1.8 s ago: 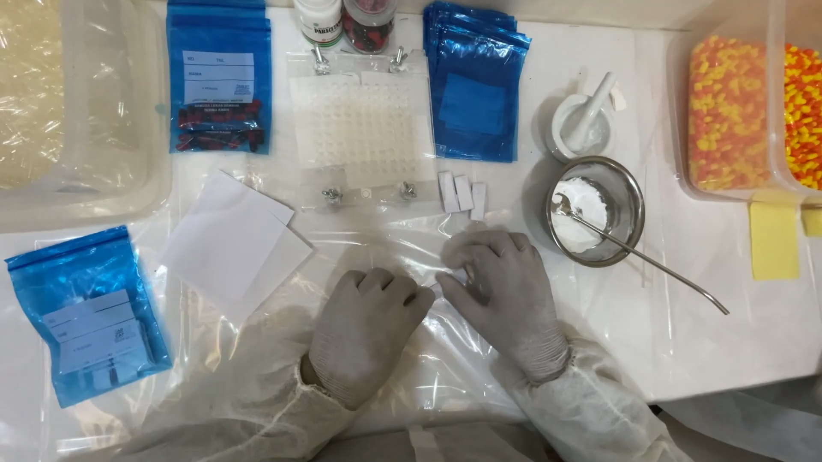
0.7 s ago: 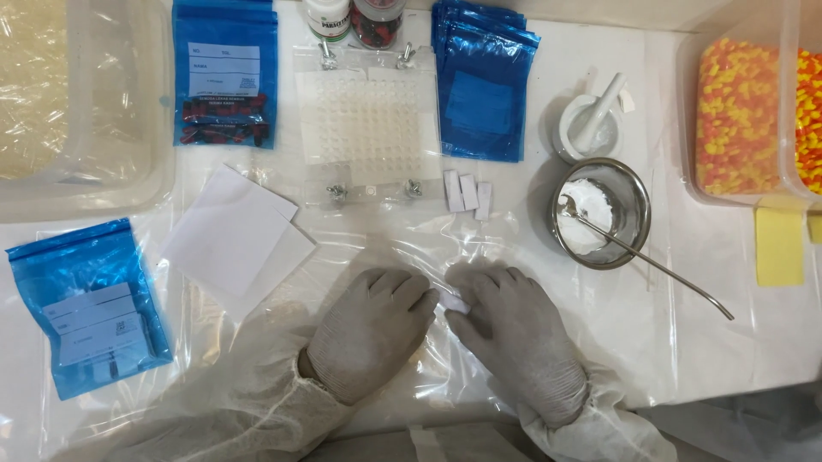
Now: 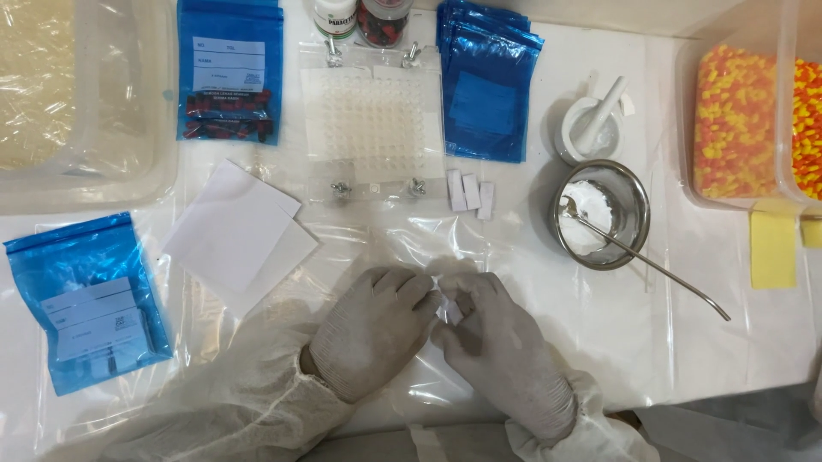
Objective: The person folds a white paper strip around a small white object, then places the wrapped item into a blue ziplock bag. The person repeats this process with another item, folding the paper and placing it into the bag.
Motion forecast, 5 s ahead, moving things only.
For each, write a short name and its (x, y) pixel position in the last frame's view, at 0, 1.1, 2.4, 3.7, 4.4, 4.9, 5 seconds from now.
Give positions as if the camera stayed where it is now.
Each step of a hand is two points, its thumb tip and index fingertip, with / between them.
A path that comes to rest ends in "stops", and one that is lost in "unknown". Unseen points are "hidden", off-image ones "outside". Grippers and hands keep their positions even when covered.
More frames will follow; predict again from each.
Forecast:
small folded white paper packet: (447, 308) (440, 308) hidden (442, 290) (438, 288) hidden hidden
left hand: (426, 309)/(426, 310) (430, 311)/(431, 306) (434, 321)/(442, 299) (427, 327)/(438, 295) (429, 317)/(436, 293) (433, 318)/(435, 286) (433, 319)/(429, 288)
right hand: (445, 330)/(442, 286) (442, 309)/(438, 270) (449, 311)/(448, 302) (442, 293)/(448, 290) (441, 294)/(454, 275) (442, 286)/(457, 263) (440, 283)/(459, 257)

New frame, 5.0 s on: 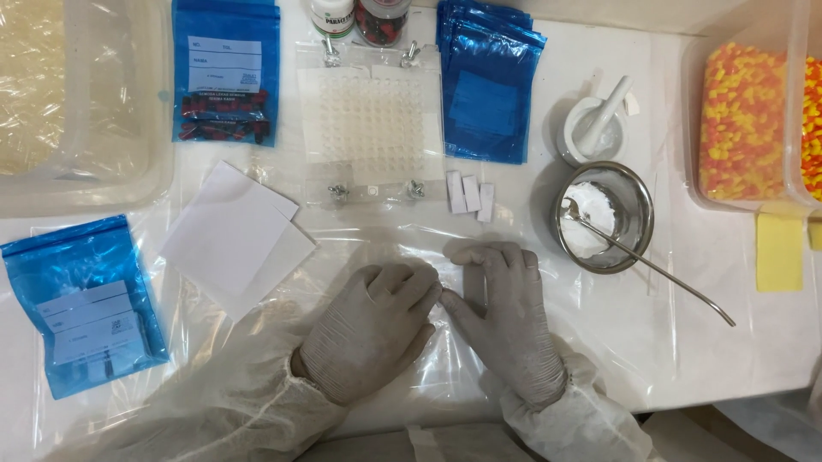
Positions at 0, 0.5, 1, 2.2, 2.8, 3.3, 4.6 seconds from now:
left hand: (432, 323)/(428, 292) (422, 312)/(426, 294) (402, 292)/(404, 297) (409, 298)/(422, 279) (427, 301)/(429, 273) stops
right hand: (440, 288)/(458, 261) (450, 267)/(464, 253) (495, 265)/(472, 253) (421, 301)/(428, 280) (440, 296)/(441, 286) stops

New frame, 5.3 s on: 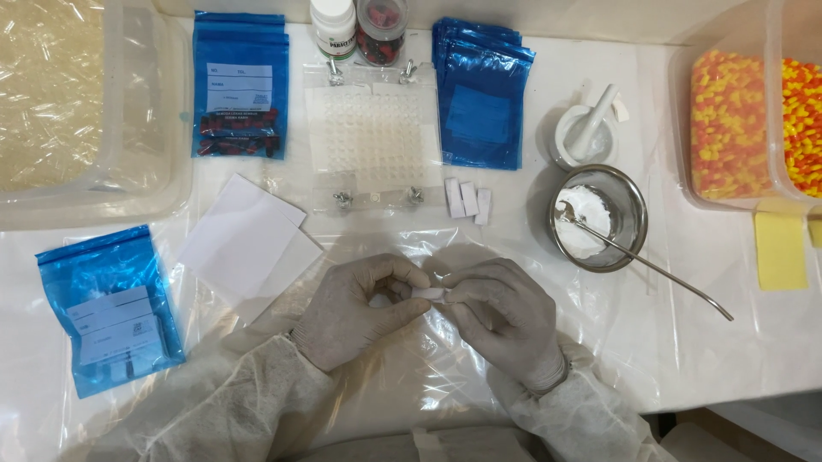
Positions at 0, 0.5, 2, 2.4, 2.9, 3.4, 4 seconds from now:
small folded white paper packet: (428, 294) (429, 296) (436, 296) stops
left hand: (431, 303)/(429, 283) (432, 304)/(433, 283) (429, 300)/(431, 289) (437, 315)/(439, 302) (434, 312)/(440, 289) (432, 306)/(437, 293) (431, 303)/(433, 287)
right hand: (447, 299)/(443, 297) (447, 298)/(444, 295) (432, 311)/(443, 304) (430, 321)/(450, 300) (443, 307)/(446, 269) (444, 301)/(450, 275) (447, 304)/(454, 282)

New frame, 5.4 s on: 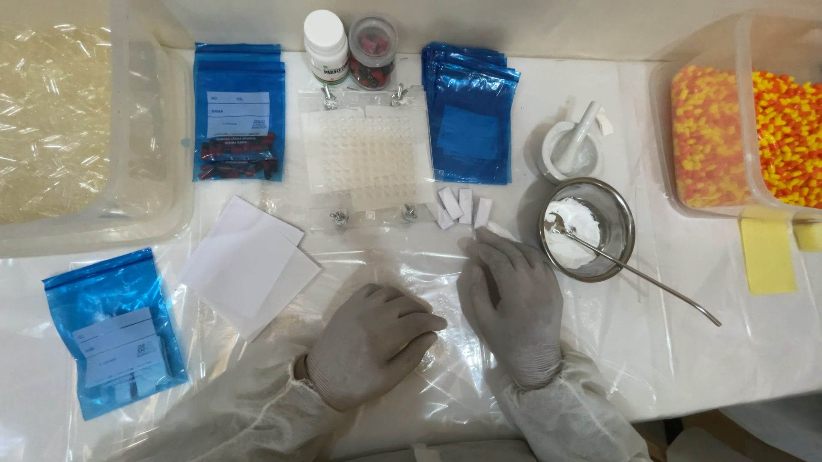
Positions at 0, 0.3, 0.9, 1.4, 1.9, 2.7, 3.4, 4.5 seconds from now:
white paper sheet: (289, 281) (289, 281) (281, 280) (408, 299) (436, 296) (436, 300) (440, 301) (436, 314)
left hand: (432, 335)/(445, 325) (332, 293)/(331, 280) (265, 311)/(263, 297) (405, 348)/(404, 338) (402, 307)/(396, 275) (413, 290)/(412, 275) (405, 287)/(404, 282) (398, 300)/(403, 297)
right hand: (476, 265)/(466, 243) (462, 274)/(463, 267) (463, 278)/(453, 276) (472, 285)/(465, 276) (466, 293)/(455, 282) (452, 292)/(449, 259) (459, 277)/(462, 262) (465, 296)/(458, 288)

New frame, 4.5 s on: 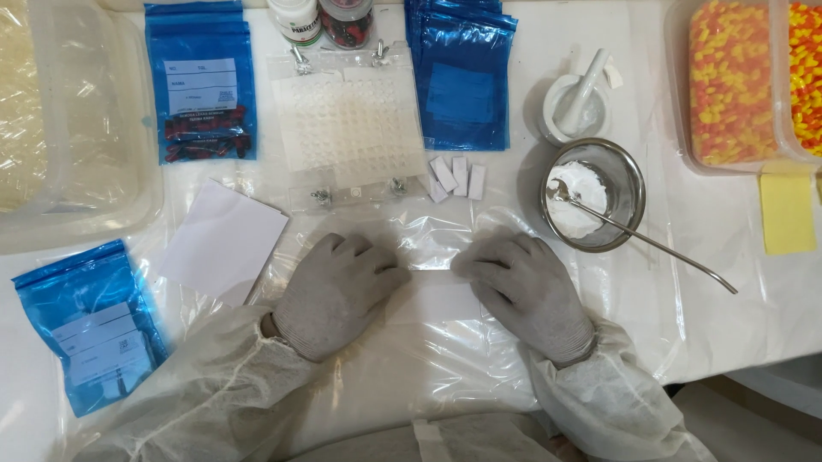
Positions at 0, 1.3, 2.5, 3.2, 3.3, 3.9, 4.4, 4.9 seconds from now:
white paper sheet: (434, 295) (438, 297) (428, 304) (444, 296) (443, 297) (447, 299) (451, 276) (462, 272)
left hand: (394, 282)/(400, 278) (365, 311)/(372, 310) (391, 334)/(409, 277) (386, 343)/(415, 272) (385, 338)/(409, 271) (390, 307)/(389, 288) (413, 294)/(411, 276) (424, 288)/(420, 272)
right hand: (465, 276)/(457, 267) (472, 288)/(474, 272) (417, 341)/(423, 270) (462, 315)/(475, 261) (462, 316)/(475, 262) (544, 319)/(548, 274) (650, 277)/(665, 249) (699, 235)/(670, 225)

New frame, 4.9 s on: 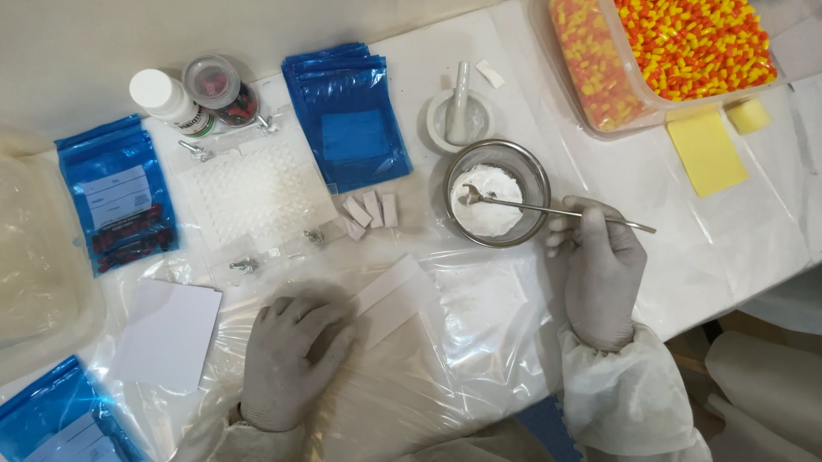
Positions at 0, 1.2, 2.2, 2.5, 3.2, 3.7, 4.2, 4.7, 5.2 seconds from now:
white paper sheet: (389, 300) (383, 298) (372, 324) (373, 333) (377, 332) (379, 329) (386, 326) (369, 338) (365, 337)
long metal spoon: (559, 212) (578, 229) (467, 304) (457, 304) (491, 302) (547, 223) (543, 219) stops
left hand: (354, 326)/(348, 311) (347, 327)/(349, 307) (333, 325)/(342, 308) (327, 327)/(340, 313) (341, 338)/(348, 318) (349, 347)/(353, 331) (352, 351)/(357, 334) (368, 374)/(351, 342) (353, 364)/(341, 355)
right hand: (591, 207)/(566, 204) (625, 227)/(590, 228) (504, 289)/(476, 304) (484, 285)/(460, 304) (537, 278)/(503, 297) (599, 219)/(563, 220) (555, 241)/(549, 245) (388, 377)/(360, 335) (391, 354)/(378, 326)

